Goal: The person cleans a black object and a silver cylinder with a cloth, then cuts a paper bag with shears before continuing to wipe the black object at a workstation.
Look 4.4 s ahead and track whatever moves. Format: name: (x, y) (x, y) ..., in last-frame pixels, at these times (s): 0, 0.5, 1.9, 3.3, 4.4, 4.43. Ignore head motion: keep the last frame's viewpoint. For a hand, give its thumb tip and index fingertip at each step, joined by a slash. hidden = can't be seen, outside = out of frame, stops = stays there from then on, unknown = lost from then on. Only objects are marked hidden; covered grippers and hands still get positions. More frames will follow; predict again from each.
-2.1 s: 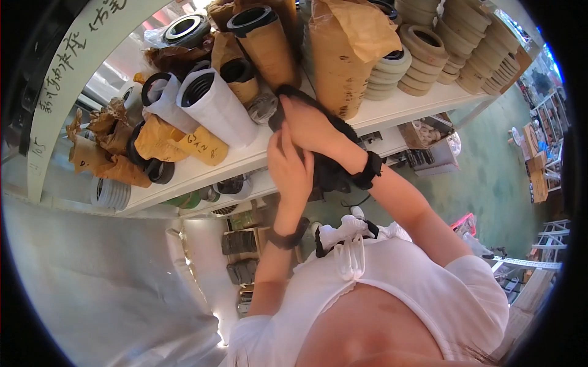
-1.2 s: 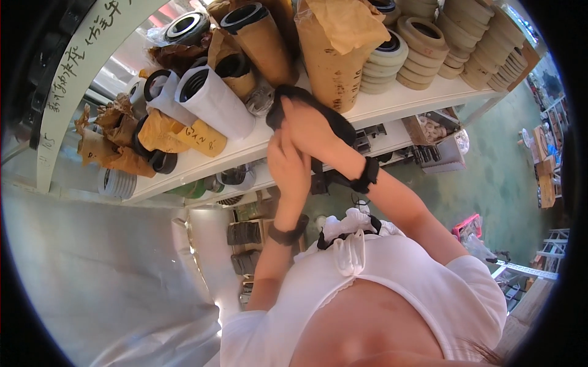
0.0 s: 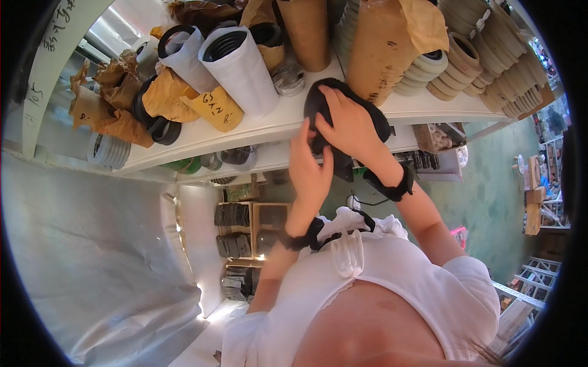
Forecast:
black cloth: (345, 115) (337, 124) (341, 124) (313, 118) (318, 114) (317, 114)
small silver cylinder: (288, 80) (288, 80) (296, 81) (288, 174) (247, 163) (246, 162)
left hand: (326, 148)/(307, 120) (310, 176)/(301, 153) (289, 99)/(285, 92) (286, 189)/(278, 188) (252, 181)/(241, 178) (252, 179)/(241, 176)
right hand: (320, 119)/(322, 91) (314, 142)/(300, 122) (324, 142)/(311, 121) (289, 101)/(286, 74) (295, 137)/(282, 107) (292, 134)/(281, 104)

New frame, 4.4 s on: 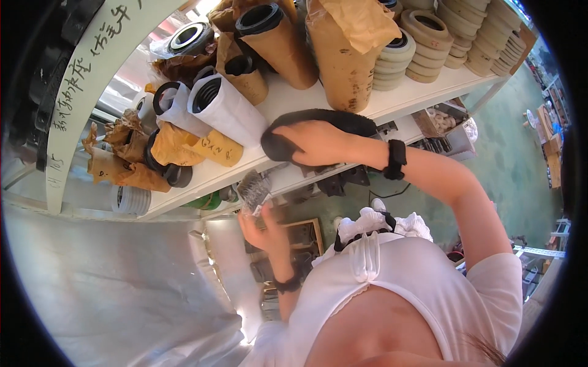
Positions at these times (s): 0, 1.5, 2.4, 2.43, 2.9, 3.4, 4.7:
black cloth: (312, 130) (362, 130) (329, 139) (324, 142) (268, 140) (272, 132) (308, 142)
small silver cylinder: (254, 190) (308, 96) stops
wide white-wrapped stack of black rings: (227, 109) (227, 108) (255, 86) (253, 86) (259, 82) stops
left hand: (265, 204)/(255, 203) (247, 111)/(193, 108) (276, 90)/(216, 84) (274, 95)/(215, 89) (286, 179)/(261, 168) (287, 164)/(256, 149) (319, 175)/(309, 161)
right hand: (293, 155)/(277, 130) (352, 148)/(341, 129) (322, 162)/(305, 146) (315, 164)/(299, 149) (246, 151)/(241, 123) (255, 142)/(253, 117) (293, 161)/(280, 141)

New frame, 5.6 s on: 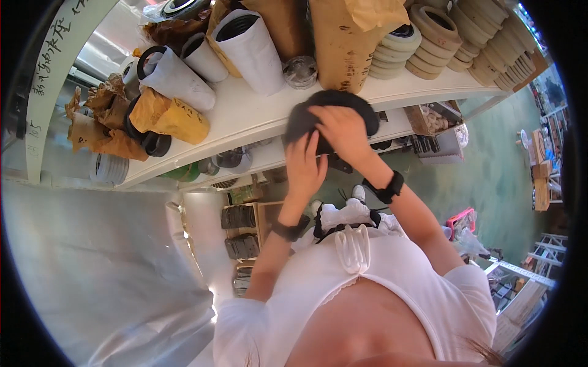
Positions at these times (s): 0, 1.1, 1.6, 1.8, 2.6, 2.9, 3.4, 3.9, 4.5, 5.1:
black cloth: (331, 116) (270, 123) (265, 123) (246, 128) (282, 118) (298, 121) (298, 119) (288, 123) (233, 130) (241, 131)
small yellow labelled paper packet: (184, 122) (176, 119) (172, 140) (164, 148) (181, 156) (223, 84) (223, 79) stops
white-wrapped stack with loose black ring: (175, 78) (175, 78) (175, 78) (175, 78) (175, 78) (175, 78) (176, 76) (153, 146) (203, 231) (212, 225)
left hand: (322, 156)/(312, 133) (199, 115)/(158, 127) (188, 140)/(161, 140) (178, 149)/(160, 148) (204, 154)/(175, 151) (243, 90)/(216, 79) (187, 78)/(136, 81) (155, 146)/(121, 176) (202, 226)/(178, 250) (218, 222)/(185, 228)
right hand: (317, 128)/(309, 111) (247, 142)/(233, 128) (238, 139)/(228, 108) (217, 154)/(202, 126) (267, 139)/(255, 115) (284, 140)/(270, 120) (281, 139)/(268, 123) (269, 145)/(254, 125) (198, 122)/(206, 90) (211, 130)/(210, 105)

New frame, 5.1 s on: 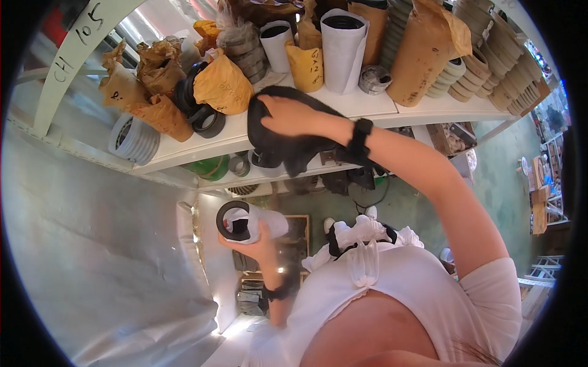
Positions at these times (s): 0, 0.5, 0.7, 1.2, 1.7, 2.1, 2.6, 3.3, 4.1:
black cloth: (292, 130) (302, 128) (338, 124) (371, 121) (370, 121) (311, 124) (294, 133) (294, 128) (268, 132)
white-wrapped stack with loose black ring: (251, 223) (250, 230) (237, 213) (253, 61) (259, 50) stops
crumpled orange paper-wrapped bundle: (223, 84) (223, 84) (223, 84) (223, 84) (223, 84) (223, 84) (223, 84) (230, 84) (208, 81)
left hand: (259, 220)/(215, 225) (253, 227)/(211, 233) (239, 209)/(194, 219) (269, 53)/(216, 44) (270, 58)/(213, 41) (301, 184)/(280, 163) (273, 176)/(250, 160) (239, 87)/(216, 85) (201, 75)/(186, 76)
right hand: (263, 123)/(262, 100) (277, 127)/(272, 101) (319, 135)/(308, 114) (354, 130)/(349, 109) (350, 132)/(344, 110) (278, 137)/(274, 113) (269, 149)/(257, 127) (270, 141)/(260, 119) (229, 123)/(235, 100)

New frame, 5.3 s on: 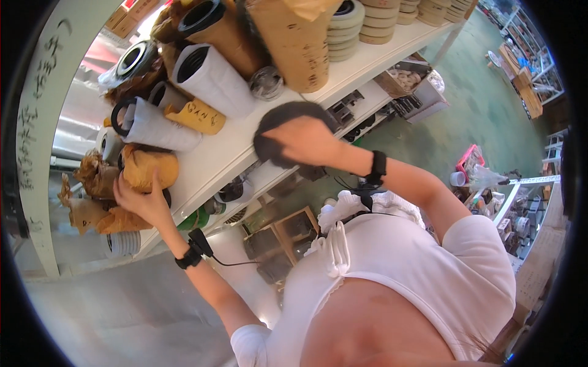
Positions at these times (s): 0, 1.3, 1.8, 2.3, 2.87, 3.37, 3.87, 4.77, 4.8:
black cloth: (294, 130) (361, 63) (333, 101) (367, 65) (378, 51) (373, 50) (372, 49) (373, 42) (374, 42)
crumpled orange paper-wrapped bundle: (150, 169) (169, 149) stops
left hand: (148, 171)/(122, 177) (359, 94)/(344, 74) (318, 130)/(301, 120) (355, 87)/(343, 69) (373, 73)/(363, 59) (369, 72)/(359, 54) (365, 70)/(351, 54) (354, 65)/(344, 43) (354, 66)/(345, 42)
right hand: (286, 149)/(267, 134) (352, 79)/(350, 57) (327, 130)/(316, 106) (366, 88)/(360, 59) (378, 69)/(373, 40) (374, 69)/(368, 43) (365, 67)/(353, 45) (378, 40)/(375, 20) (378, 41)/(375, 21)

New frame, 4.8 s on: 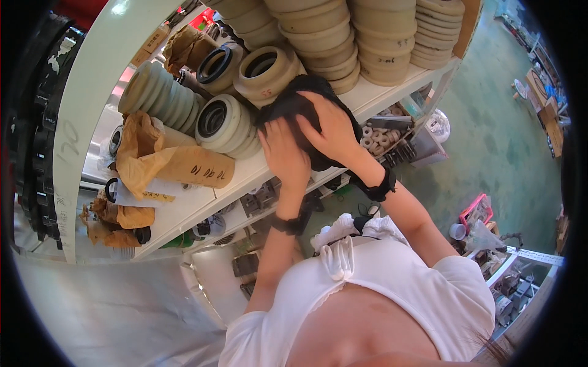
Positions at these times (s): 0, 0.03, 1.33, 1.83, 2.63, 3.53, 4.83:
black cloth: (308, 115) (308, 115) (312, 116) (308, 140) (344, 148) (366, 114) (335, 121)
left hand: (294, 138)/(279, 118) (293, 139)/(279, 117) (313, 131)/(298, 116) (306, 162)/(290, 146) (325, 167)/(323, 154) (334, 148)/(323, 133) (334, 148)/(331, 135)
right hand: (302, 118)/(300, 93) (302, 119)/(302, 93) (308, 127)/(304, 102) (293, 173)/(281, 157) (355, 152)/(354, 142) (378, 116)/(398, 80) (362, 134)/(357, 111)

